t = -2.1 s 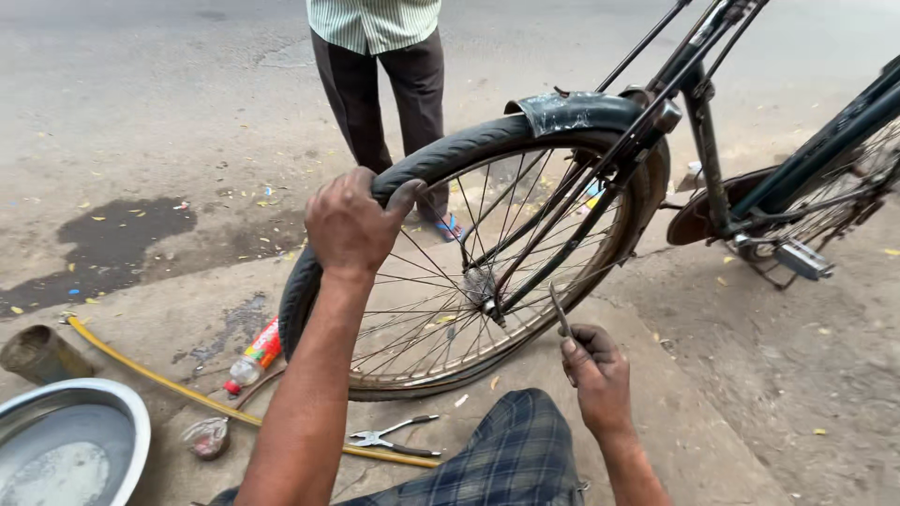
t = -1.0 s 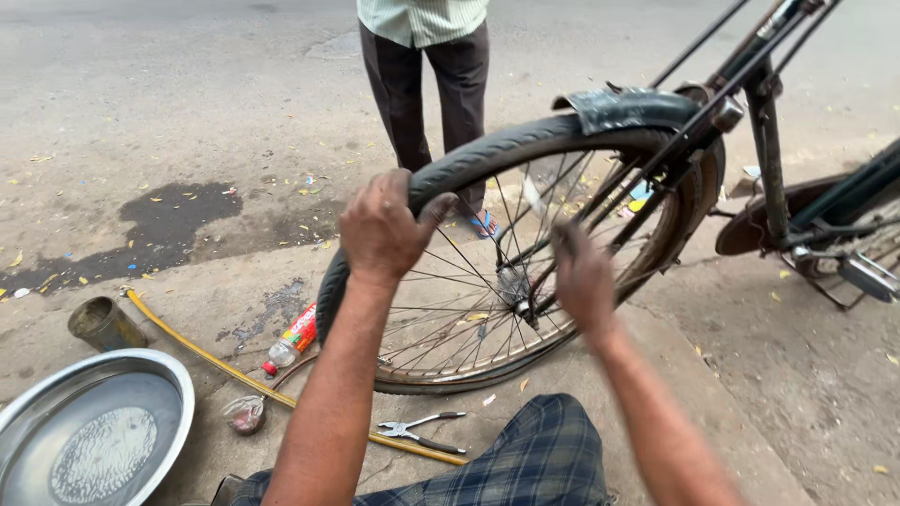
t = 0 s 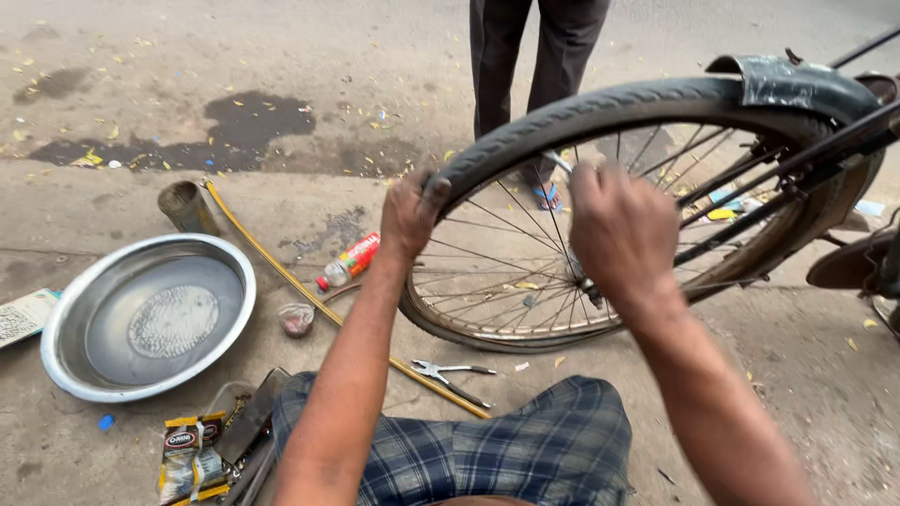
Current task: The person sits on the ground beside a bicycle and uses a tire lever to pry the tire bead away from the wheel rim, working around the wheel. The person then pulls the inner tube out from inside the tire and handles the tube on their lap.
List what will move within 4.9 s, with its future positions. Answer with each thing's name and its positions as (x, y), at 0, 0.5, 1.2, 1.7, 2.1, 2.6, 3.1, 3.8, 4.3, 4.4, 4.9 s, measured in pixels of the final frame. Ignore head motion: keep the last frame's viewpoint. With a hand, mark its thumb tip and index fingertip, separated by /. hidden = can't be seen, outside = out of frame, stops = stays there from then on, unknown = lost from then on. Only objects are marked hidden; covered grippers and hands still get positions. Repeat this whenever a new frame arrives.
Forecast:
metal tire lever: (561, 164) (497, 272) (471, 251) (452, 235) (455, 310) (457, 378) stops
bicycle front wheel with tire: (605, 225) (598, 225) (585, 220) (565, 228) (570, 233) (561, 232) (531, 233) (563, 234) (616, 225) (610, 228) (618, 230)
left hand: (454, 184)/(437, 186) (419, 238)/(410, 229) (413, 226)/(414, 232) (472, 165)/(470, 162) (485, 169)/(482, 164) (513, 165)/(485, 127) (548, 80)/(532, 71) (549, 102)/(543, 92) (526, 136)/(535, 104) (526, 141)/(536, 106) (526, 155)/(535, 111)
right hand: (584, 181)/(583, 179) (519, 289)/(520, 288) (455, 183)/(461, 183) (460, 248)/(466, 244) (444, 321)/(444, 315) (473, 343)/(470, 333) (476, 225)/(486, 190) (474, 227)/(473, 195) (569, 129)/(565, 116) (567, 118)/(570, 107) (559, 162)/(552, 153)

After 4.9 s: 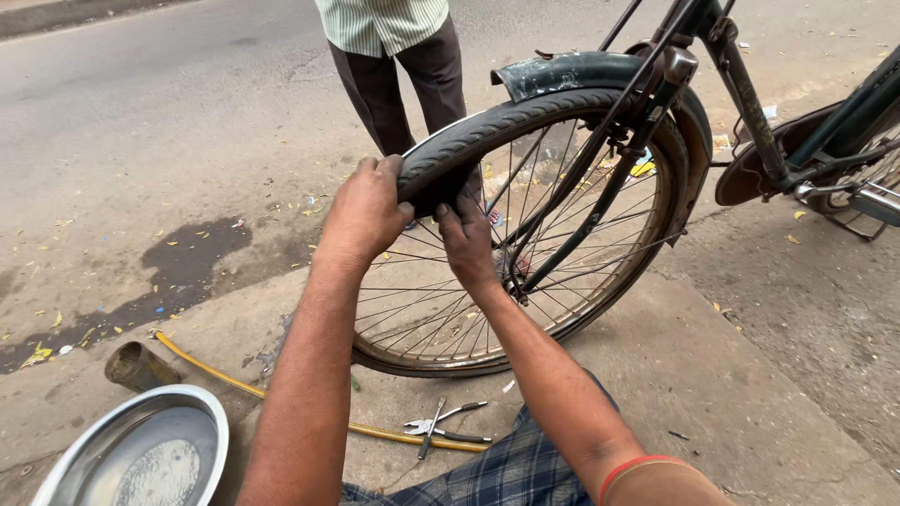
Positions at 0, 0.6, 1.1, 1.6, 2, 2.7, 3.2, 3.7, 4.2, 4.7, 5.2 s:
bicycle front wheel with tire: (513, 239) (506, 239) (498, 246) (491, 248) (489, 249) (501, 246) (498, 247) stops
black rubber inner tube: (443, 193) (460, 191) (481, 182) (456, 185) (514, 163) (575, 146) (571, 149) (572, 144) (584, 146) (583, 159) (587, 162)
left hand: (405, 208)/(396, 169) (430, 197)/(394, 160) (427, 204)/(389, 172) (347, 309)/(325, 309) (355, 300)/(333, 316) (391, 247)/(344, 252) (389, 240)/(341, 243) (377, 238)/(353, 239) (387, 241)/(355, 239) (379, 236)/(345, 239) (374, 241)/(336, 238)
right hand: (439, 201)/(431, 195) (452, 207)/(447, 214) (504, 191)/(531, 161) (476, 187)/(507, 148) (533, 158)/(560, 137) (661, 137)/(639, 144) (633, 152)/(629, 159) (633, 144)/(627, 146) (646, 146)/(631, 154) (628, 188)/(621, 194) (639, 172)/(632, 188)

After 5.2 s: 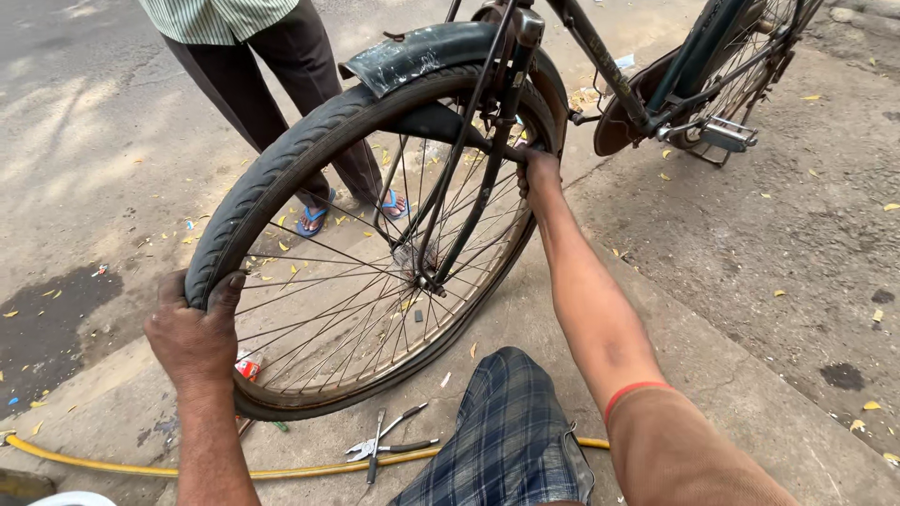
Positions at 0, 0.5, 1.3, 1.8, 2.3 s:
black rubber inner tube: (471, 136) (468, 159) (492, 183) (504, 210) (501, 221)
right hand: (522, 139)/(519, 157) (503, 192)/(498, 214) (491, 238)/(486, 253) (511, 247)/(517, 236) (486, 311)/(499, 283)

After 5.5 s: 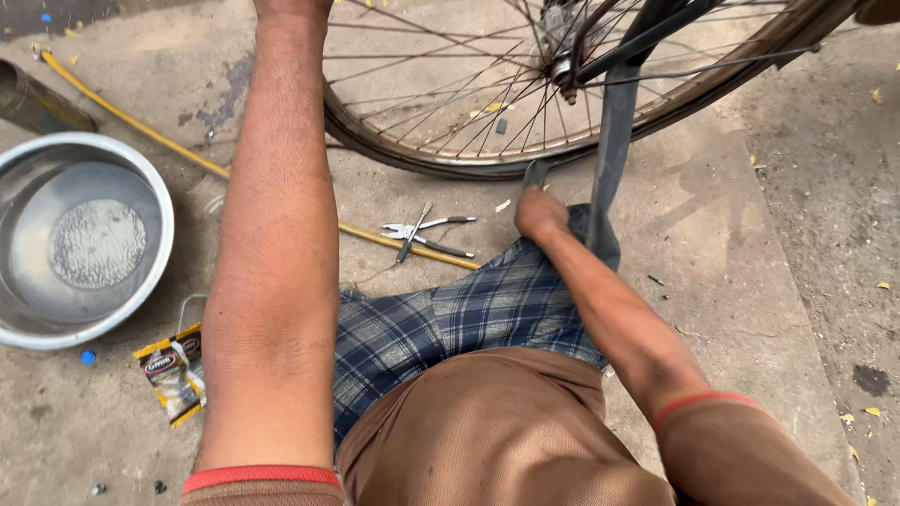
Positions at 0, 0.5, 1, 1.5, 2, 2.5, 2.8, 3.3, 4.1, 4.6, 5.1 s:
bicycle front wheel with tire: hidden hidden (554, 21) outside outside outside outside outside outside outside outside
black rubber inner tube: (612, 155) (610, 307) (589, 249) (562, 198) (585, 251) (533, 202) (553, 226) (577, 247) (547, 265) (541, 265) (517, 266)
right hand: (522, 201)/(531, 191) (614, 345)/(626, 303) (424, 237)/(438, 218) (663, 309)/(678, 291) outside (530, 99)/(538, 94) (589, 93)/(597, 87) (363, 147)/(378, 121) (458, 178)/(442, 166) (447, 165)/(450, 125) (453, 38)/(438, 21)

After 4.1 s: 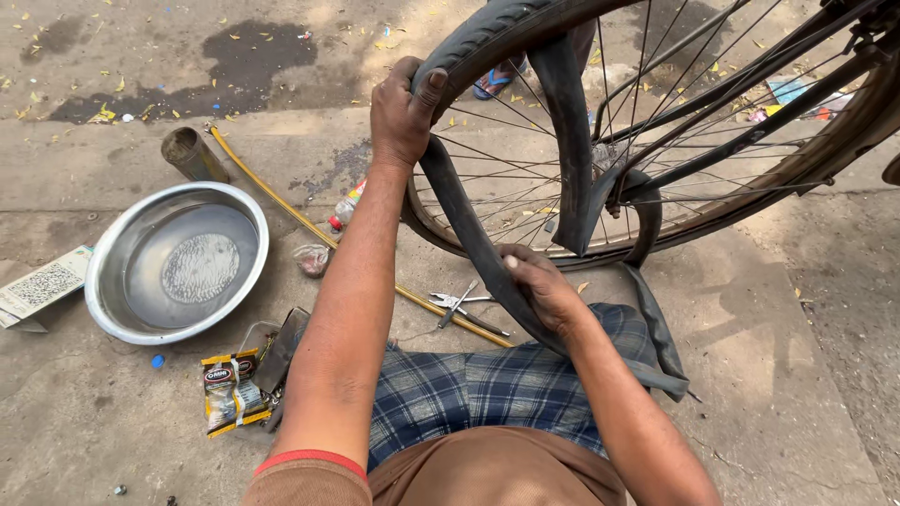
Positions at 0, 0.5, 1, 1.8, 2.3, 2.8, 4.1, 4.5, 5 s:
bicycle front wheel with tire: (619, 134) (629, 118) (636, 125) (643, 132) (642, 127) stops
black rubber inner tube: (577, 351) (569, 347) (547, 345) (630, 375) (634, 374) stops
left hand: (444, 73)/(430, 85) (444, 85)/(430, 80) (471, 113)/(434, 95) (479, 138)/(444, 135) (477, 137)/(443, 124) (476, 138)/(439, 129) (476, 139)/(439, 126) stops
right hand: (504, 261)/(492, 251) (497, 247)/(504, 218) (516, 154)/(506, 142) (505, 113)/(494, 117) (489, 112)/(482, 113) (498, 108)/(483, 109) (504, 108)/(495, 111) (500, 107)/(485, 106) (513, 107)/(493, 102)

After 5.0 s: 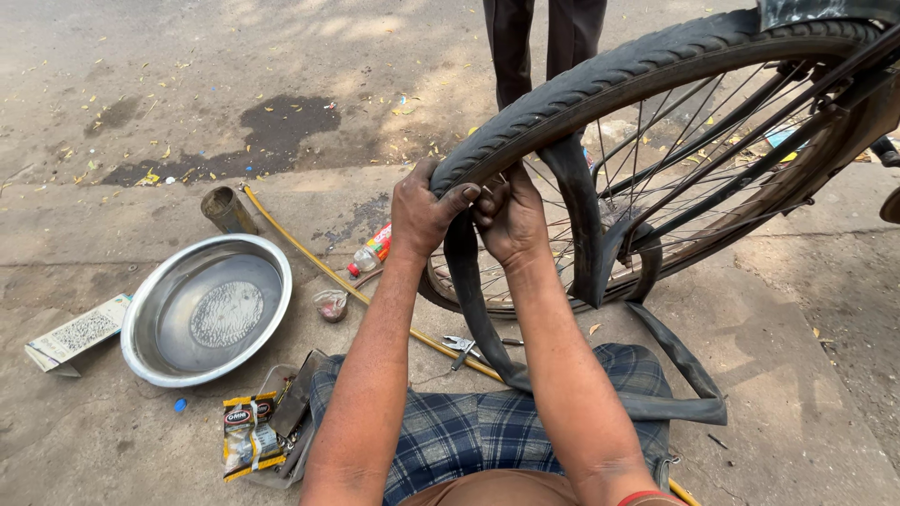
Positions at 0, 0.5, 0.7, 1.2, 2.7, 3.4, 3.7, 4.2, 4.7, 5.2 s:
bicycle front wheel with tire: (630, 171) (554, 231) (534, 232) (538, 226) (538, 234) (621, 174) (621, 183) stops
black rubber inner tube: (647, 406) (471, 285) (465, 293) (467, 294) (470, 302) (646, 405) (655, 405) (656, 406) (646, 407) (646, 406)
left hand: (483, 190)/(451, 175) (491, 179)/(461, 151) (492, 181)/(465, 157) (493, 178)/(465, 157) (492, 178)/(465, 156) (481, 190)/(446, 183) stops
right hand: (515, 162)/(497, 159) (514, 151)/(503, 157) (528, 140)/(513, 160) (514, 142)/(508, 160) (513, 144)/(503, 151) (511, 164)/(502, 164) (504, 162)/(501, 155) stops

